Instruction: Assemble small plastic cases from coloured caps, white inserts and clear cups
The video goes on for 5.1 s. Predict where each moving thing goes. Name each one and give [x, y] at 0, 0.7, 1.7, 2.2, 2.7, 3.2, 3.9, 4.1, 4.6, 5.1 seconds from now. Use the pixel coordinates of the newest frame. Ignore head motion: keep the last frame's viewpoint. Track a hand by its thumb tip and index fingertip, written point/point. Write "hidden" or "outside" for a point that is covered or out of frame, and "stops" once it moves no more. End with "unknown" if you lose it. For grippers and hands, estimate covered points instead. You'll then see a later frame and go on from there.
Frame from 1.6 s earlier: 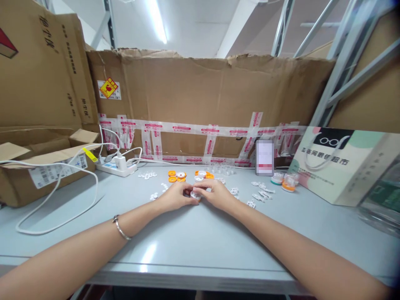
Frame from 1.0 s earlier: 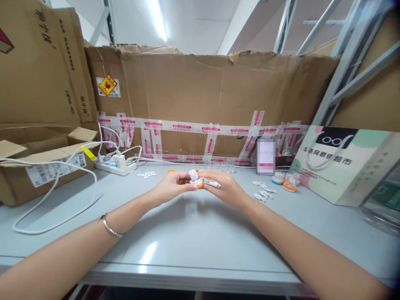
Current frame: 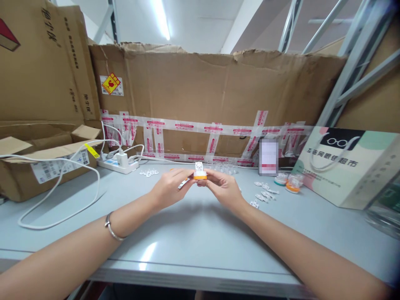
orange round cap with gears: [200, 178] [197, 181] [203, 175] [201, 176] [200, 178] [198, 181] [202, 178] [202, 184] [208, 198] [215, 199]
white round cap insert: [200, 173] [197, 177] [200, 175] [199, 177] [198, 179] [198, 177] [199, 174] [199, 180] [206, 197] [215, 195]
white lattice lens basket: [199, 167] [195, 172] [193, 176] [192, 179] [195, 177] [199, 169] [198, 167] [195, 176] [201, 194] [195, 192]
left hand: [193, 180]/[197, 175] [196, 179]/[192, 180] [195, 181]/[202, 170] [197, 183]/[198, 175] [198, 183]/[198, 178] [193, 173]/[197, 174] [198, 178]/[199, 160] [198, 187]/[206, 172] [203, 197]/[210, 194] [200, 196]/[200, 195]
right hand: [201, 181]/[196, 171] [200, 177]/[196, 176] [204, 172]/[201, 173] [202, 176]/[201, 175] [201, 176]/[198, 177] [204, 174]/[197, 175] [204, 176]/[200, 171] [207, 177]/[202, 175] [210, 193]/[207, 193] [221, 194]/[220, 193]

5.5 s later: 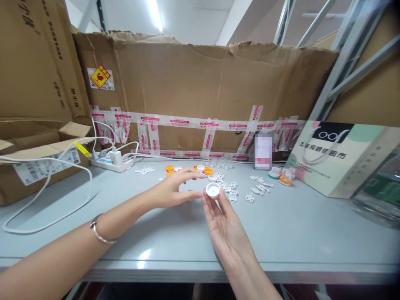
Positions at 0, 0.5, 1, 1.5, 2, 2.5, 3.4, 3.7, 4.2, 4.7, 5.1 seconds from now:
orange round cap with gears: [213, 194] [206, 196] [205, 193] [204, 192] [202, 192] [203, 193] [200, 196] [200, 196] [202, 195] [203, 192] [201, 184]
white round cap insert: [213, 190] [204, 191] [202, 188] [201, 186] [200, 187] [200, 189] [198, 192] [198, 192] [200, 190] [204, 188] [201, 180]
left hand: [202, 196]/[209, 180] [200, 194]/[212, 185] [196, 190]/[208, 183] [198, 189]/[208, 182] [196, 191]/[207, 183] [193, 191]/[206, 186] [193, 193]/[203, 194] [194, 194]/[201, 192] [197, 195]/[206, 188] [199, 199]/[215, 182] [199, 190]/[208, 179]
right hand: [219, 190]/[217, 188] [210, 191]/[207, 188] [209, 191]/[206, 186] [209, 189]/[206, 186] [209, 189]/[206, 185] [207, 189]/[205, 187] [206, 190]/[201, 188] [206, 190]/[200, 189] [208, 188]/[200, 189] [212, 184]/[203, 184] [208, 180]/[196, 182]

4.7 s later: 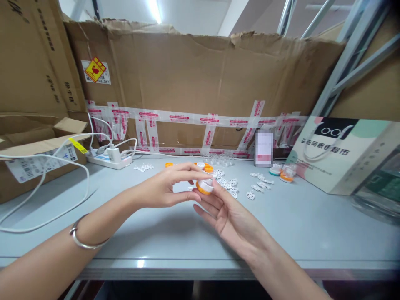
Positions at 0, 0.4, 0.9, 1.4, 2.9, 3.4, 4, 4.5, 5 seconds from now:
orange round cap with gears: [204, 189] [201, 182] [196, 173] [204, 174] [204, 179] stops
white round cap insert: [205, 185] [202, 177] [196, 169] [200, 172] [200, 177] [200, 176] [200, 178] [200, 177] [201, 175]
left hand: [199, 197]/[217, 180] [199, 187]/[209, 176] [193, 177]/[200, 170] [200, 177]/[200, 167] [200, 182]/[202, 174] [200, 183]/[202, 175] [198, 185]/[200, 179] [199, 183]/[201, 176] [200, 181]/[204, 170]
right hand: [213, 182]/[203, 181] [209, 177]/[197, 179] [201, 173]/[192, 171] [207, 174]/[206, 173] [207, 175]/[203, 174] [206, 175]/[205, 173] [207, 178]/[202, 177] [207, 174]/[202, 173] [208, 173]/[204, 172]

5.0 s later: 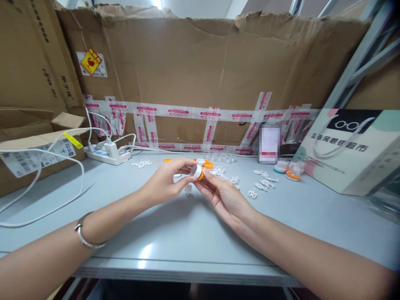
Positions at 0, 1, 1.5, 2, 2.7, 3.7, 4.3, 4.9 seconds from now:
orange round cap with gears: [201, 175] [200, 178] [200, 179] [201, 175] [201, 175] [199, 174] [196, 173] [193, 183]
white round cap insert: [197, 172] [198, 175] [198, 176] [197, 172] [198, 173] [189, 170] [172, 190] [172, 190]
left hand: [195, 178]/[200, 166] [194, 180]/[196, 175] [194, 181]/[196, 176] [195, 178]/[200, 167] [198, 177]/[201, 168] [188, 176]/[189, 168] [186, 180]/[189, 172] [189, 188]/[198, 181]
right hand: [204, 170]/[200, 168] [202, 173]/[196, 173] [201, 173]/[197, 173] [205, 169]/[201, 170] [206, 168]/[201, 171] [204, 171]/[201, 170] [202, 172]/[198, 170] [202, 177]/[194, 179]

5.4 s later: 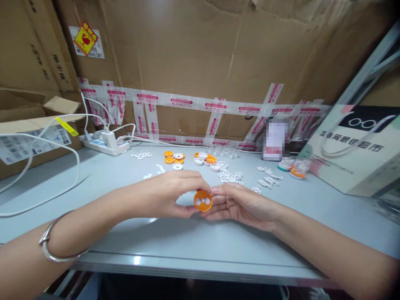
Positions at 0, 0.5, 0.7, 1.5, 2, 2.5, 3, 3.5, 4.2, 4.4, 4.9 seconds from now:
orange round cap with gears: [202, 201] [204, 204] [204, 203] [207, 193] [207, 192] [208, 191] [209, 191] [210, 190] stops
left hand: [194, 208]/[212, 199] [192, 211]/[213, 198] [194, 209]/[211, 197] [204, 194]/[202, 191] [201, 193]/[200, 192] [203, 194]/[201, 194] [204, 191]/[206, 194] [203, 196]/[205, 196] [204, 193]/[214, 179] [206, 196]/[220, 186] [204, 193]/[217, 185]
right hand: [211, 190]/[200, 200] [213, 201]/[202, 199] [211, 202]/[202, 200] [207, 192]/[203, 188] [206, 191]/[203, 189] [207, 191]/[206, 188] [208, 191]/[207, 189] [211, 189]/[208, 185] stops

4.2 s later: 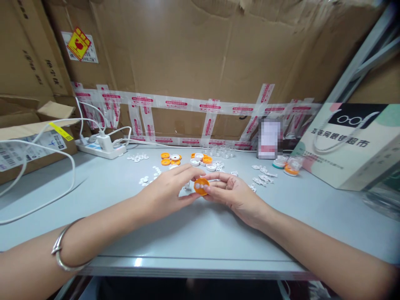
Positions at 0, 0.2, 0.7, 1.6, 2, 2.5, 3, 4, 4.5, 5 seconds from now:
white round cap insert: hidden hidden hidden [174, 183] [168, 181] [191, 176] [197, 180] [197, 184] stops
left hand: [197, 193]/[206, 179] [199, 195]/[212, 185] [197, 193]/[209, 184] [196, 190]/[196, 174] [170, 191]/[174, 179] [189, 177]/[199, 170] [194, 186]/[204, 177] [194, 190]/[203, 174] [194, 189]/[202, 182] [194, 191]/[201, 182]

